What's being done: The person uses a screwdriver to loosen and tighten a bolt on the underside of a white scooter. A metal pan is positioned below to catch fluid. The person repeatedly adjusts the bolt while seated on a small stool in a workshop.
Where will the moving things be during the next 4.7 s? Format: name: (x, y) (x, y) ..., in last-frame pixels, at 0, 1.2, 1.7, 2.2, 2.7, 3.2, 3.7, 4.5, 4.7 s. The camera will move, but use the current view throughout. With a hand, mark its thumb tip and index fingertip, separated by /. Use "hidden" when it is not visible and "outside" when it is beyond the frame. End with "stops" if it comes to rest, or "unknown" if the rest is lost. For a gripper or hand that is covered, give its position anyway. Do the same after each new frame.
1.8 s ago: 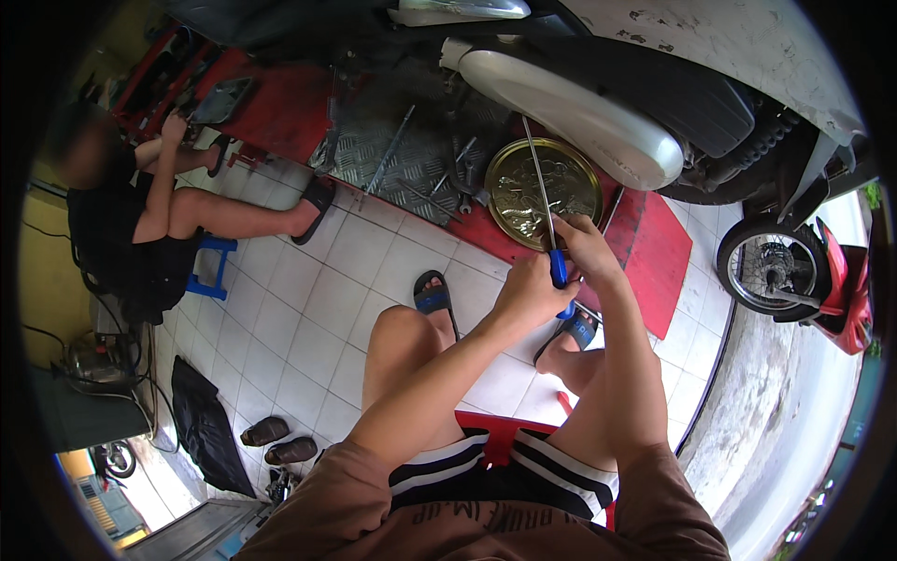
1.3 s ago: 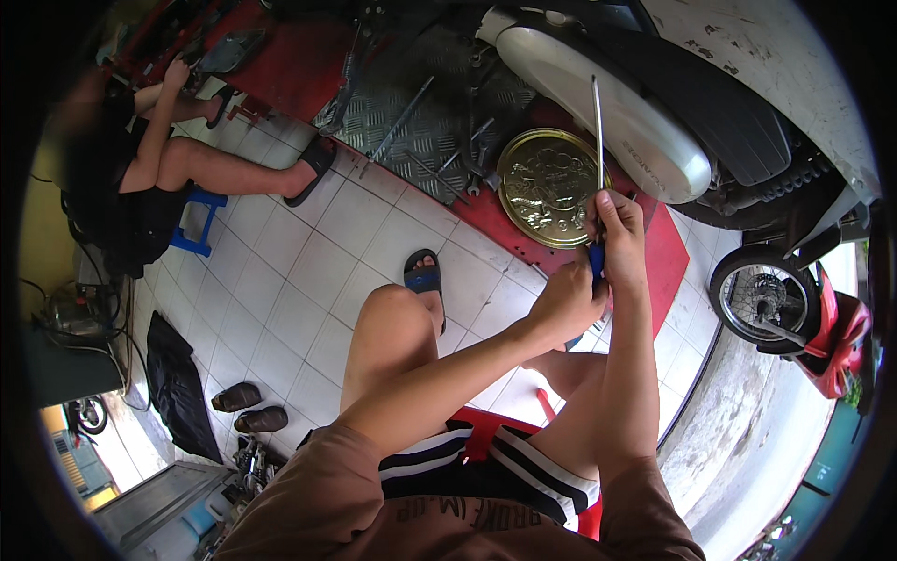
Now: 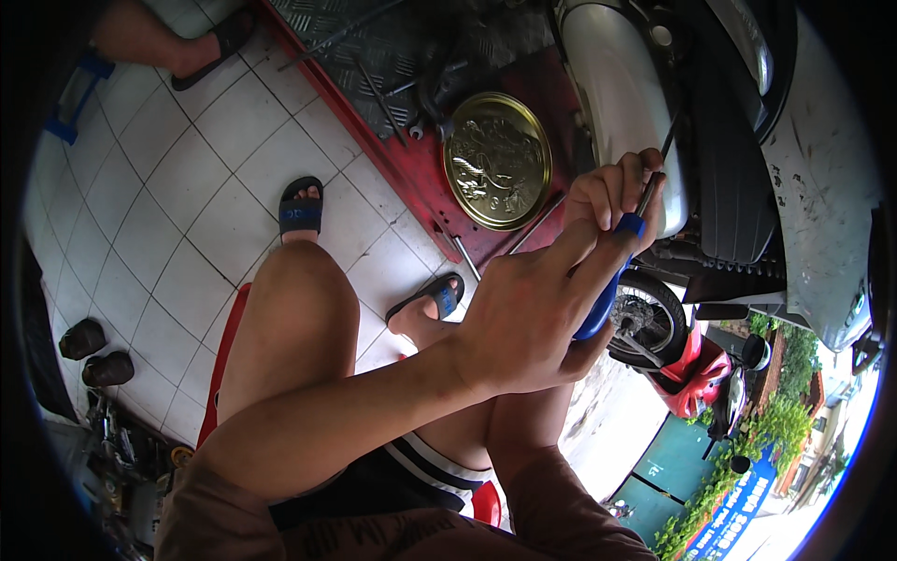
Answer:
blue-handled screwdriver: (638, 213) (633, 212) (630, 206) (601, 153) (614, 175) (615, 108) (594, 113) (523, 32) (522, 58)
left hand: (596, 315)/(620, 233) (601, 308)/(626, 229) (605, 290)/(612, 209) (564, 188)/(552, 169) (570, 255)/(540, 226) (547, 109)/(547, 190) (558, 207)/(555, 130) outside/(415, 36) (427, 64)/(411, 112)
right hand: (672, 182)/(658, 167) (670, 177)/(649, 154) (667, 186)/(638, 155) (607, 183)/(563, 138) (620, 214)/(569, 185) (580, 132)/(562, 119) (540, 104)/(511, 100) (497, 14)/(479, 27) (488, 44)/(467, 43)

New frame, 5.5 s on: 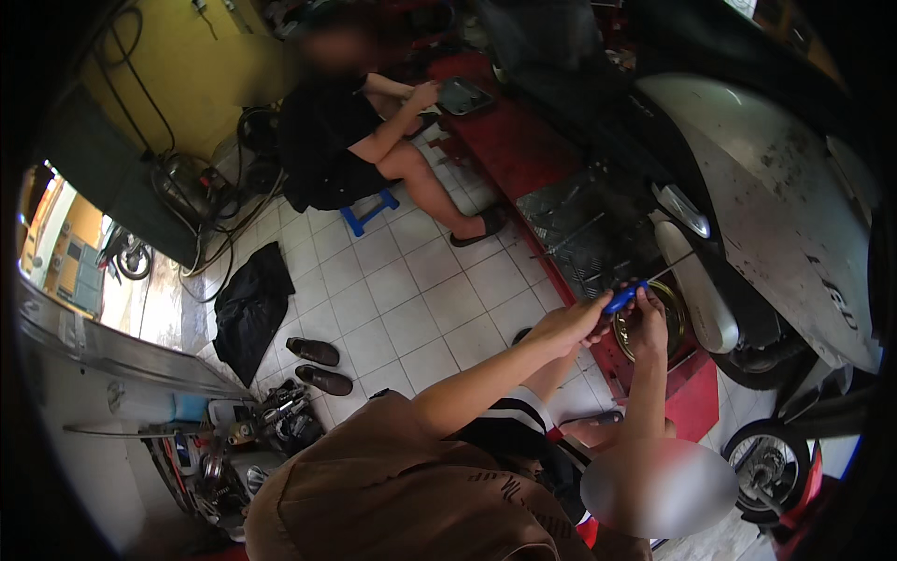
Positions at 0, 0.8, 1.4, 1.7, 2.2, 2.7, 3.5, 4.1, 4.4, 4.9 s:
left hand: (613, 295)/(610, 316) (628, 308)/(612, 324) (639, 305)/(614, 323) (617, 284)/(619, 318) (627, 308)/(621, 324) (631, 304)/(622, 315) (617, 289)/(625, 317) (612, 289)/(615, 313) (616, 305)/(602, 313) (622, 313)/(611, 303)

